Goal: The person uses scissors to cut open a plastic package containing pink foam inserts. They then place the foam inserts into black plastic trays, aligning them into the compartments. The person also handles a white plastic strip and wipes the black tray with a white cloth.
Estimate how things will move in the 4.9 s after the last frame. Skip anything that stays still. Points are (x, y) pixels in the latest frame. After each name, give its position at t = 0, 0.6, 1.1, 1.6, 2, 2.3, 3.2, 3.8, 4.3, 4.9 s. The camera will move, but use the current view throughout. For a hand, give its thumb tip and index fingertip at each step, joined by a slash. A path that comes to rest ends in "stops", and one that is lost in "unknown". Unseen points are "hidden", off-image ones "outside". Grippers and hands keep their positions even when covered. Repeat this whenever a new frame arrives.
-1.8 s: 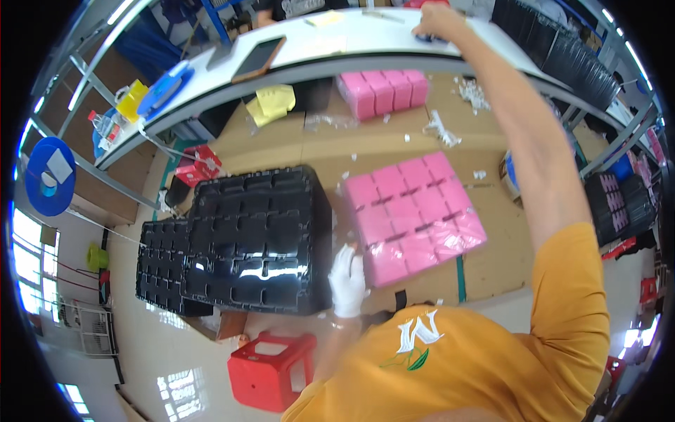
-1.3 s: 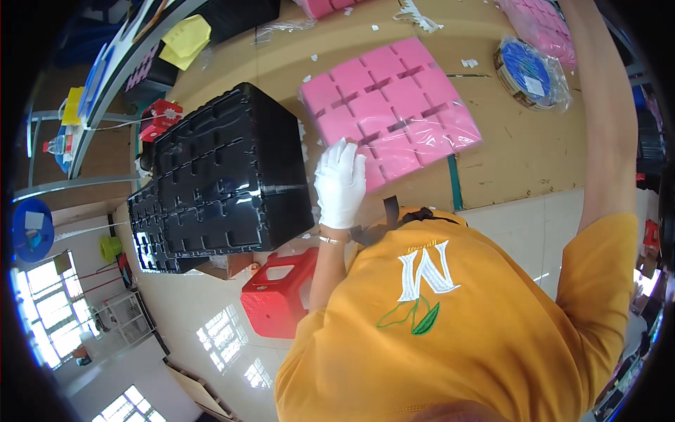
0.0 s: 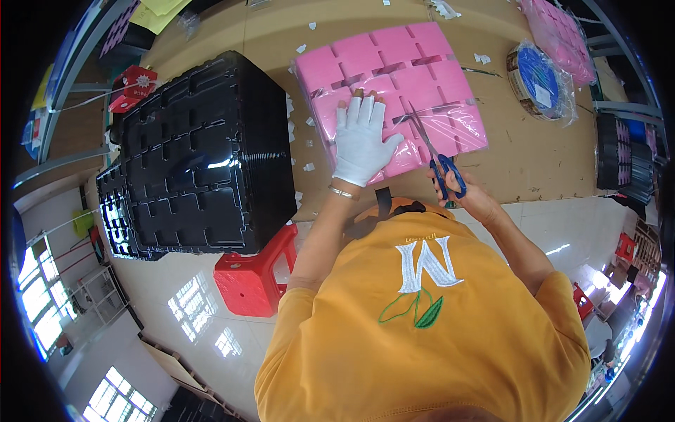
pink foam inserts in plastic bag: (392, 95) (388, 90) (387, 91) (387, 96) (385, 94) (381, 96) (385, 99) (378, 95) (386, 104) (400, 101)
blue-handled scissors: (436, 156) (419, 119) (407, 91) (402, 77) (394, 69) (393, 63) (388, 12) (478, 101) (463, 89) (488, 124)
left hand: (399, 137)/(381, 100) (400, 136)/(384, 100) (384, 120)/(384, 106) (387, 74)/(369, 58) (371, 61)/(369, 63) (367, 64)/(366, 62) (365, 69)/(364, 67) (354, 83)/(361, 81) (383, 110)/(376, 102) (404, 82)/(405, 90)
right hand: (444, 169)/(429, 178) (425, 127)/(413, 140) (411, 97)/(406, 115) (406, 83)/(406, 103) (396, 76)/(402, 93) (398, 70)/(401, 86) (405, 18)/(394, 39) (468, 125)/(463, 108) (486, 116)/(476, 82) (487, 145)/(478, 132)

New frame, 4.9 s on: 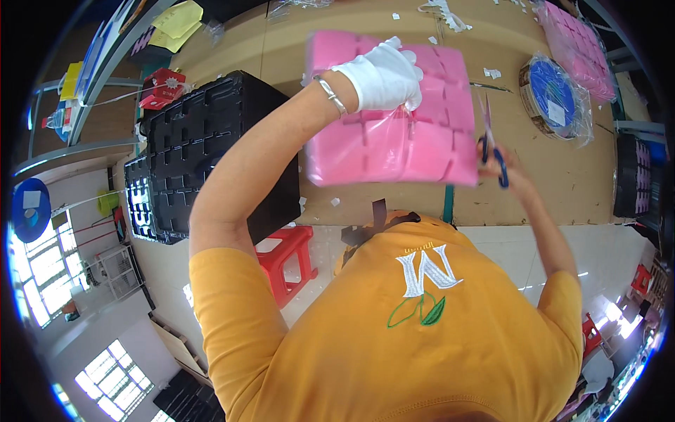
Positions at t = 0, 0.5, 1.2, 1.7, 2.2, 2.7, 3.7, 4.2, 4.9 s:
pink foam inserts in plastic bag: (390, 118) (398, 120) (387, 124) (383, 120) (386, 119) (382, 119) (375, 125) (373, 129) (370, 129)
blue-handled scissors: (489, 141) (462, 114) (410, 109) (421, 92) (406, 108) (403, 114) (407, 112) (391, 122) (392, 143)
left hand: (395, 99)/(396, 107) (364, 95)/(375, 94) (380, 103)/(385, 100) (375, 102)/(377, 104) (383, 108)/(383, 104) (380, 105)/(381, 105) (358, 114)/(362, 109) (367, 119)/(369, 113) (366, 115)/(370, 112)
right hand: (485, 163)/(479, 149) (489, 136)/(480, 101) (440, 107)/(414, 82) (449, 84)/(425, 65) (432, 97)/(408, 79) (433, 109)/(411, 88) (437, 114)/(418, 86) (417, 119)/(394, 96) (429, 140)/(406, 118)

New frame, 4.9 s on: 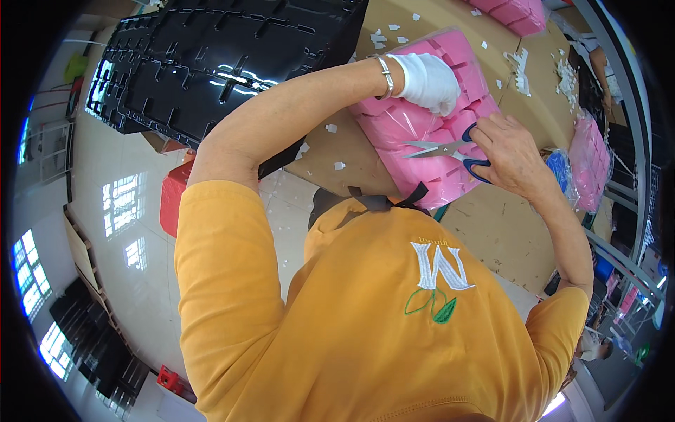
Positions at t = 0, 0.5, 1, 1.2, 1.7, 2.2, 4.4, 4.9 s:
pink foam inserts in plastic bag: (427, 122) (436, 125) (444, 128) (431, 134) (428, 147) (424, 144) (462, 131) (450, 133)
blue-handled scissors: (451, 150) (489, 149) (504, 175) (490, 167) (472, 162) (457, 171) (493, 191) (471, 189)
left hand: (433, 108)/(437, 108) (465, 107)/(469, 105) (446, 154)/(447, 147) (441, 161)/(441, 157) (433, 160)/(435, 158) (438, 156)/(437, 149) (453, 170)/(453, 166) (456, 168)/(456, 165)
right hand: (481, 167)/(481, 141) (516, 168)/(520, 144) (528, 180)/(528, 164) (512, 164)/(506, 152) (493, 154)/(479, 140) (483, 165)/(470, 152) (509, 206)/(516, 185) (486, 203)/(490, 184)

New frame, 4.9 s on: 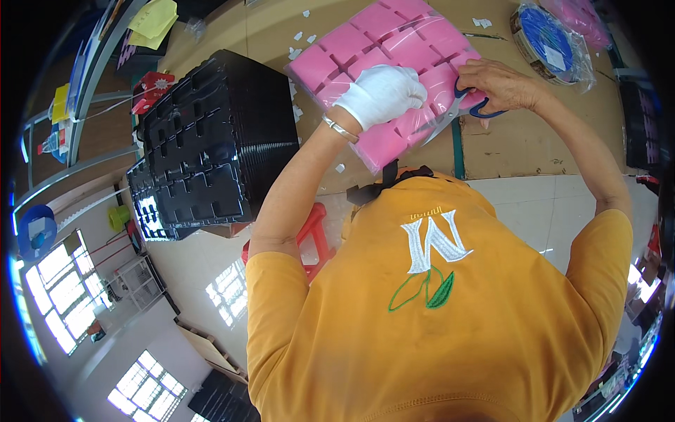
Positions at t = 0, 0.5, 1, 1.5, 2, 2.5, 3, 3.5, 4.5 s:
pink foam inserts in plastic bag: (385, 79) (387, 77) (397, 65) (398, 41) (397, 43) (397, 43) (399, 43) (397, 45) (396, 48)
blue-handled scissors: (457, 108) (466, 106) (489, 81) (464, 46) (459, 47) (501, 74) (458, 79) (460, 79) (452, 94)
left hand: (417, 102)/(417, 99) (412, 100)/(412, 97) (423, 79)/(422, 77) (442, 68)/(438, 63) (413, 91)/(411, 89) (430, 72)/(431, 70) (434, 66)/(432, 63) (434, 63)/(433, 60) (421, 61)/(423, 55)
right hand: (483, 109)/(469, 89) (492, 108)/(484, 89) (507, 101)/(509, 76) (446, 60)/(461, 62) (440, 59)/(457, 62) (513, 93)/(514, 63) (487, 81)/(470, 56) (485, 79)/(472, 61) (478, 86)/(470, 73)

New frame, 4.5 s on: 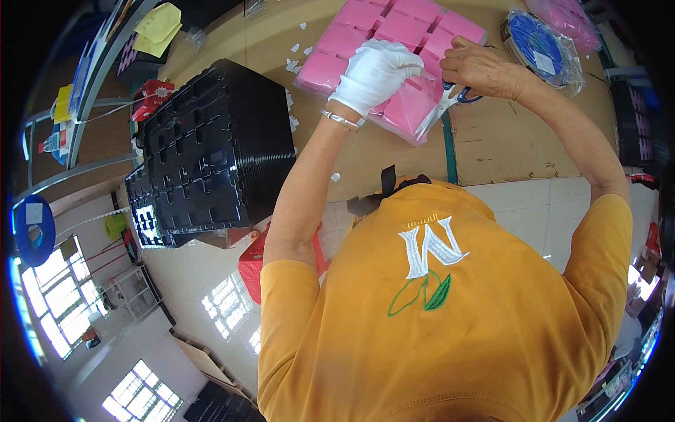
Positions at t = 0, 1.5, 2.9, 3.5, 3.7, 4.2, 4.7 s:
pink foam inserts in plastic bag: (390, 58) (403, 57) (403, 53) (404, 55) (404, 54) stops
blue-handled scissors: (445, 102) (479, 125) (458, 103) (459, 99) (460, 94) (459, 94) (466, 84)
left hand: (415, 70)/(417, 64) (443, 57)/(447, 52) (449, 61)/(451, 62) (447, 60)/(452, 60) (448, 60)/(451, 58) (451, 59)/(456, 54) (456, 57)/(461, 53)
right hand: (470, 94)/(462, 82) (495, 127)/(459, 142) (476, 102)/(437, 113) (472, 97)/(439, 111) (471, 92)/(439, 106) (467, 93)/(438, 107) (470, 83)/(444, 99)

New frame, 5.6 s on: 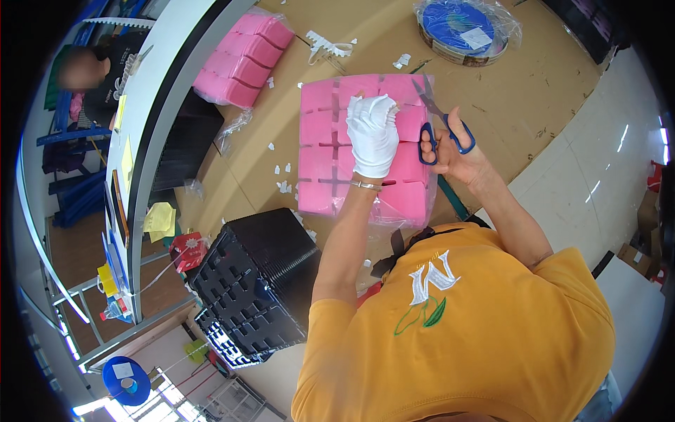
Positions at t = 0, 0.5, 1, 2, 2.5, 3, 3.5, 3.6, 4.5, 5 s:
pink foam inserts in plastic bag: (365, 150) (366, 152) (365, 161) (369, 160) (370, 150) (370, 147) (374, 152) (374, 153) (377, 142) (375, 141)
blue-handled scissors: (437, 116) (456, 117) (467, 111) (465, 106) (462, 100) (465, 95) (481, 93) (480, 87) (449, 100) (448, 101)
left hand: (393, 107)/(392, 102) (390, 114)/(388, 109) (401, 138)/(401, 133) (403, 112)/(398, 112) (405, 114)/(405, 112) (398, 111)/(395, 107) (403, 112)/(397, 107) (403, 115)/(396, 109) (413, 108)/(412, 105) (416, 116)/(416, 113)
right hand: (461, 104)/(429, 137) (475, 101)/(459, 137) (477, 96)/(475, 133) (476, 97)/(484, 122) (476, 90)/(481, 118) (475, 85)/(489, 110) (498, 111)/(486, 107) (500, 104)/(486, 106) (463, 78)/(466, 137) (456, 81)/(470, 124)

